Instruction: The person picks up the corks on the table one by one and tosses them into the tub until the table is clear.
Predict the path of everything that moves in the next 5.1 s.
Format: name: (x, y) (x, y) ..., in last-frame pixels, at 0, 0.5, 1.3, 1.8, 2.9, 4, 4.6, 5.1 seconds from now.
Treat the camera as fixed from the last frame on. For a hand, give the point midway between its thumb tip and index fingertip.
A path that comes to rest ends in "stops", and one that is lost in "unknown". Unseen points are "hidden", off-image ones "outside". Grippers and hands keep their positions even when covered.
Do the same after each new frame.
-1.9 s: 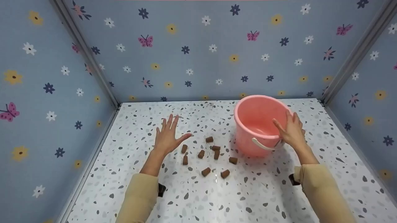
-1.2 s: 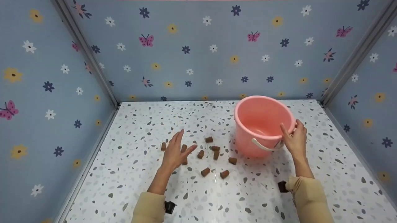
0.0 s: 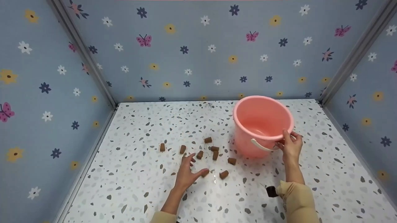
brown cork: (205, 173) (205, 173) (205, 172) (205, 172) (208, 157) (227, 128) (242, 119) (249, 118)
left hand: (197, 159) (200, 164) (201, 170) (199, 170) (202, 155) (222, 126) (236, 118) (244, 115)

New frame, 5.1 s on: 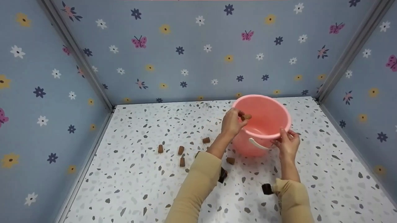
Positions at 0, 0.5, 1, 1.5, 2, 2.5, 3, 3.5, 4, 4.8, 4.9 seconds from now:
brown cork: (223, 174) (223, 174) (223, 174) (223, 174) (223, 174) (223, 174) (223, 174) (223, 174) (224, 174) (224, 167) (224, 165)
left hand: (241, 114) (240, 112) (232, 115) (225, 127) (221, 142) (218, 155) (218, 166) (218, 171) (218, 172) (219, 165) (219, 164)

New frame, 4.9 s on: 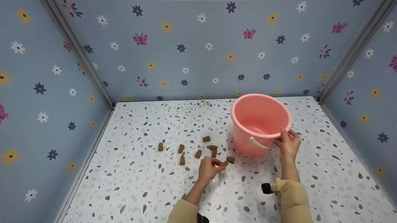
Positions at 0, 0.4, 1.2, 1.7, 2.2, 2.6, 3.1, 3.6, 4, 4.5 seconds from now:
brown cork: (224, 164) (224, 154) (234, 130) (243, 120) (249, 116) (254, 124) (261, 133) stops
left hand: (219, 163) (220, 152) (230, 127) (238, 119) (244, 115) (244, 112) (240, 111) (230, 115) (222, 119) (208, 127)

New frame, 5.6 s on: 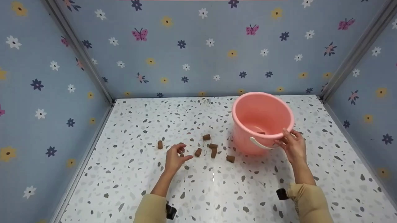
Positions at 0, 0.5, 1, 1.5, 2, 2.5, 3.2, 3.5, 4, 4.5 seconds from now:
brown cork: (181, 158) (181, 158) (181, 158) (181, 158) (182, 158) (184, 154) (192, 144) (200, 140) (211, 129) (226, 123)
left hand: (185, 148) (180, 154) (178, 156) (178, 156) (178, 156) (180, 152) (189, 142) (196, 137) (208, 127) (222, 121)

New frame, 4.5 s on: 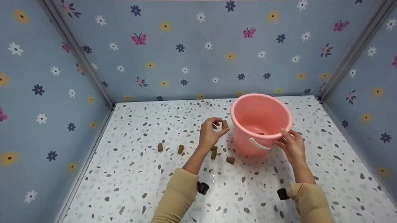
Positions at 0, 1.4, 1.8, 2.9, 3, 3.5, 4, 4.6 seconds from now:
left hand: (221, 122) (253, 116) (250, 113) (215, 116) (211, 117) (193, 121) (177, 127) (161, 135)

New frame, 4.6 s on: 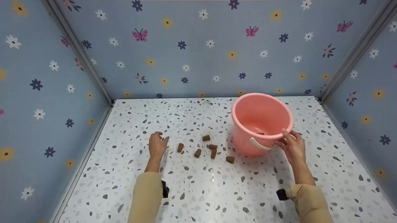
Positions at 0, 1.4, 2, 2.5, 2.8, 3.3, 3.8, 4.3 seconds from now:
brown cork: (160, 145) (160, 145) (160, 144) (161, 142) (164, 137) (174, 127) (191, 118) (214, 111)
left hand: (161, 132) (157, 141) (157, 141) (159, 138) (161, 133) (172, 123) (189, 115) (212, 108)

